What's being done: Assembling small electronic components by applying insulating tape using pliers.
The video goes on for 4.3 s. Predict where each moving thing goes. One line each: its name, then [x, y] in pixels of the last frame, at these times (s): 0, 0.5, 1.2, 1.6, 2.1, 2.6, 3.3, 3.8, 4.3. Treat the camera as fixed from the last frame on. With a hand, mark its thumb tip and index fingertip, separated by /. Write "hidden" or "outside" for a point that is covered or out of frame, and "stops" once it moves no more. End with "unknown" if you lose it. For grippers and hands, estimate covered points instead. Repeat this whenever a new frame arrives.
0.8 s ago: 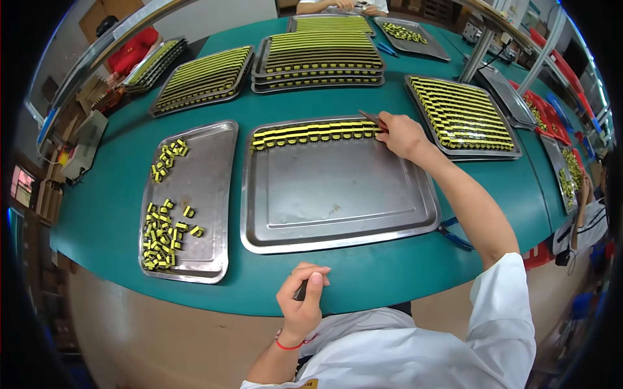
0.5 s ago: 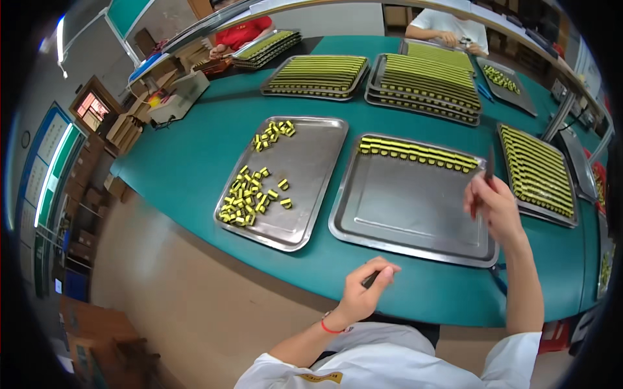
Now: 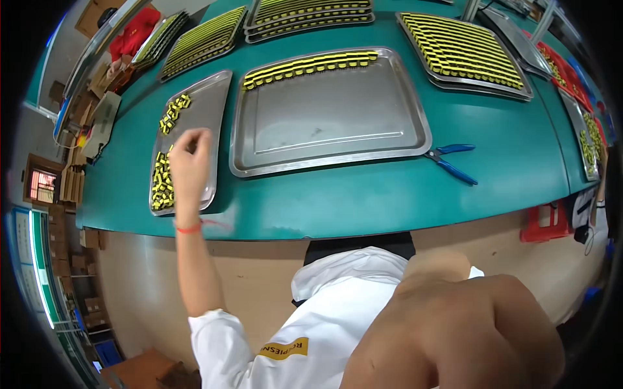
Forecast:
red-handled needle-nose pliers: hidden hidden [463, 292] [367, 216] [350, 233] [354, 243] [353, 244] [356, 243] [350, 247]
small yellow and black transformer: hidden hidden [263, 152] [321, 186] [316, 182] [328, 199] [319, 202] [329, 204] [330, 211]
dark flat metal tool: hidden hidden hidden [309, 201] [302, 201] [307, 218] [310, 224] [320, 228] [311, 236]
left hand: [209, 133]/[209, 132] [198, 155]/[190, 156] [264, 159]/[265, 142] [333, 193]/[327, 171] [329, 192]/[321, 174] [331, 211]/[331, 189] [303, 203]/[343, 195] [318, 208]/[345, 190] [325, 217]/[332, 195]
right hand: outside outside [464, 299]/[419, 333] [365, 251]/[354, 226] [367, 264]/[334, 249] [367, 268]/[338, 256] [372, 274]/[336, 263] [375, 274]/[345, 261] [359, 268]/[339, 260]

